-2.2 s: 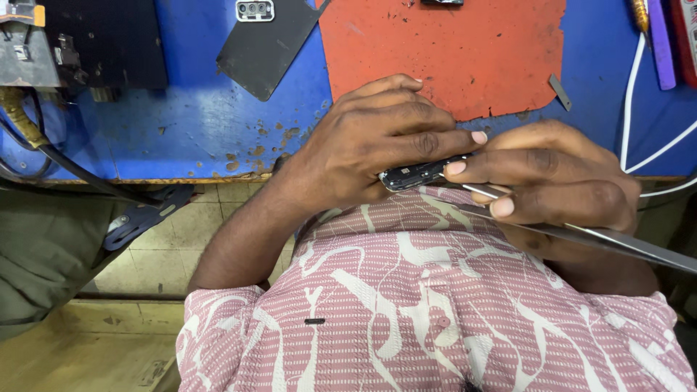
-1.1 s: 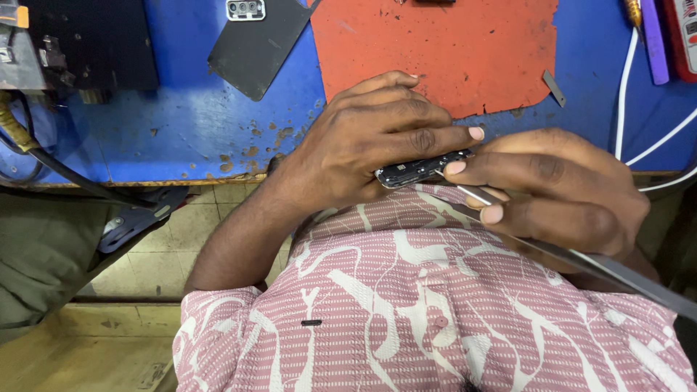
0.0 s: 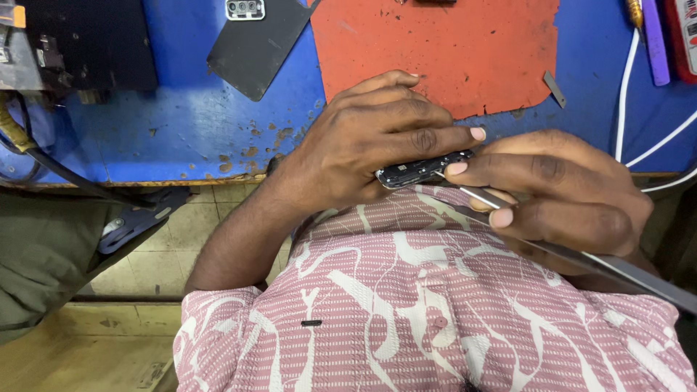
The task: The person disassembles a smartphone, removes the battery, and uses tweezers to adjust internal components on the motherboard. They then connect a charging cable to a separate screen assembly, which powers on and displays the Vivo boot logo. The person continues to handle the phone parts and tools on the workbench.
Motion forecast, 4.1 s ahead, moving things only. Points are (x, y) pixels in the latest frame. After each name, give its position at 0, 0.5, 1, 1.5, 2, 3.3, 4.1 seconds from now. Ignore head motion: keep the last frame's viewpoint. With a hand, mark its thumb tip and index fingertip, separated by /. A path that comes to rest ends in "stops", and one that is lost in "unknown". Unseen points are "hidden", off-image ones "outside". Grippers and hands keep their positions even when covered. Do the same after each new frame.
metal tweezers: (572, 255) (579, 248) (587, 244) (574, 256) (584, 250) (589, 266) (578, 255)
left hand: (433, 174)/(476, 137) (419, 172)/(476, 137) (424, 171)/(477, 132) (437, 180)/(480, 134) (429, 177)/(476, 139) (423, 171)/(480, 137) (428, 169)/(480, 133)
right hand: (473, 220)/(509, 199) (484, 221)/(514, 199) (488, 218)/(511, 199) (471, 212)/(508, 196) (503, 235)/(528, 217) (486, 244)/(503, 220) (478, 219)/(515, 197)

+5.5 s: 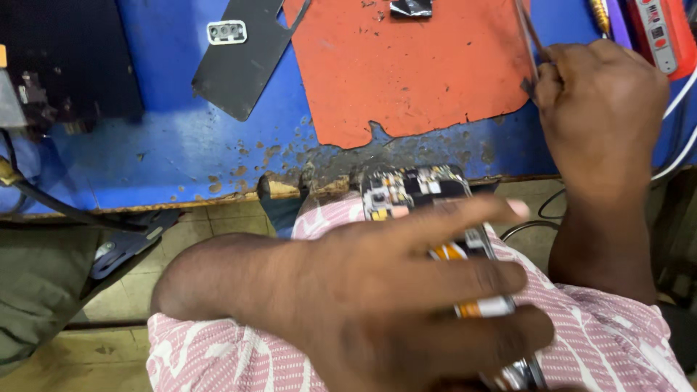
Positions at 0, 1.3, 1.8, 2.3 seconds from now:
opened smartphone chassis: (457, 261) (389, 89) (378, 91) (414, 94)
left hand: (477, 369)/(533, 347) (451, 121)/(431, 31) outside/(270, 10) outside
right hand: (560, 77)/(552, 60) (548, 77)/(547, 75) (473, 106)/(489, 77) (450, 137)/(467, 73)

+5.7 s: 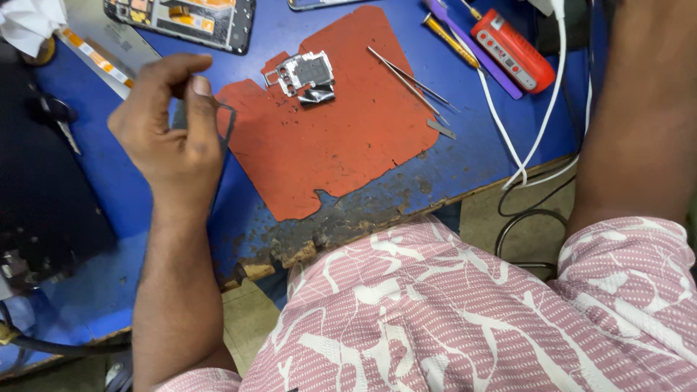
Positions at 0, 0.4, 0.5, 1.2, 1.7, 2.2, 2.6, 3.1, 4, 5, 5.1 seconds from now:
phone with HIKO-labelled screen: hidden (345, 70) (292, 73) (297, 96) (297, 102) (298, 101) (293, 95) (280, 92) (299, 76) stops
white charging cable: (542, 131) (448, 163) (429, 176) (412, 207) (412, 212) (415, 212) (416, 205) (416, 193) (417, 183) stops
left hand: (194, 73)/(201, 65) (270, 67)/(273, 47) (274, 66)/(273, 40) (287, 100)/(288, 72) (286, 106)/(285, 80) (288, 107)/(287, 84) (287, 104)/(284, 91) (276, 96)/(269, 85) (307, 113)/(300, 89) (300, 110)/(295, 92) (300, 110)/(295, 93)

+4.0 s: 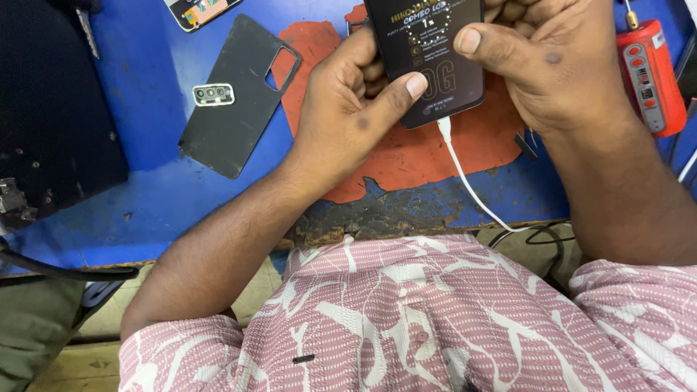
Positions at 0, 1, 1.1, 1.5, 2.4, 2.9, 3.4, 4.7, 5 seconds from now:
left hand: (417, 83)/(416, 53) (409, 77)/(408, 53) (408, 77)/(407, 54) (410, 78)/(408, 53) (414, 87)/(409, 55) (415, 100)/(409, 46) (414, 100)/(412, 42) (381, 162)/(380, 152) outside
right hand: (463, 35)/(479, 2) (451, 92)/(460, 79) (449, 91)/(461, 78) (451, 89)/(490, 78) (454, 89)/(479, 73) (456, 82)/(467, 66) (455, 84)/(468, 67) (460, 86)/(470, 64) (457, 84)/(464, 62)

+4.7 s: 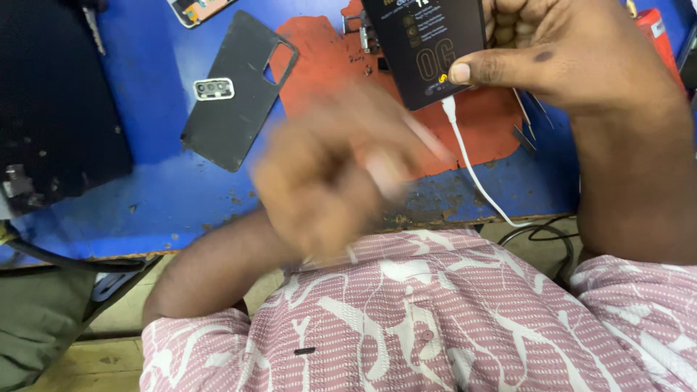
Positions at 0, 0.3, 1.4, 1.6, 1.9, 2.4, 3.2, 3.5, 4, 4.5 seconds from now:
phone with HIKO-labelled screen: (427, 24) (425, 25) (425, 23) (416, 20) (421, 16) (423, 22) (408, 23) (412, 31) (414, 42) (413, 44)
white charging cable: (470, 170) (461, 170) (461, 165) (459, 168) (468, 166) (466, 169) (466, 177) (469, 184) (478, 195) (477, 195)
left hand: (377, 154)/(375, 144) outside/(489, 387) outside outside (338, 108)/(362, 109) (364, 34)/(367, 24) (405, 87)/(404, 48) (411, 100)/(412, 61) (415, 113)/(423, 76) (415, 114)/(419, 80)
right hand: (458, 75)/(468, 51) (456, 73)/(463, 49) (451, 63)/(459, 37) (445, 71)/(458, 52) (456, 67)/(451, 41) (457, 72)/(447, 42) (456, 83)/(452, 60) outside (490, 32)/(479, 27) (482, 43)/(478, 36)

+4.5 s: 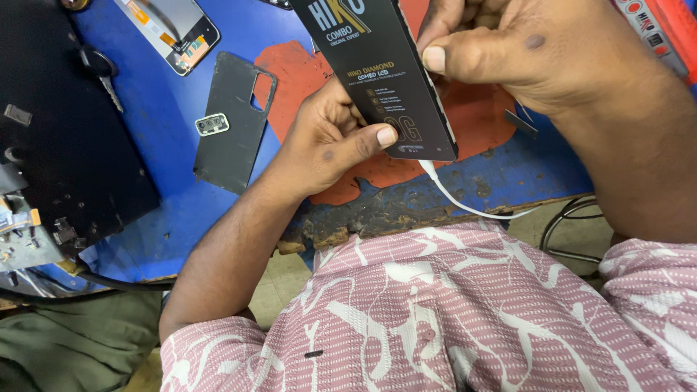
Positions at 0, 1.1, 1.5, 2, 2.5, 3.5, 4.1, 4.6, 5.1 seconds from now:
white charging cable: (460, 206) (450, 199) (449, 201) (455, 209) (455, 209) (448, 209) stops
left hand: (388, 133)/(391, 97) (382, 122)/(375, 87) (380, 120)/(374, 86) (381, 129)/(387, 87) (382, 130)/(386, 90) (382, 132)/(385, 95) stops
right hand: (437, 57)/(433, 50) (448, 30)/(443, 36) (448, 23)/(443, 32) (433, 53)/(424, 47) (432, 56)/(422, 50) (435, 56)/(424, 41) (439, 54)/(430, 44) (436, 53)/(431, 50) (434, 54)/(426, 46)

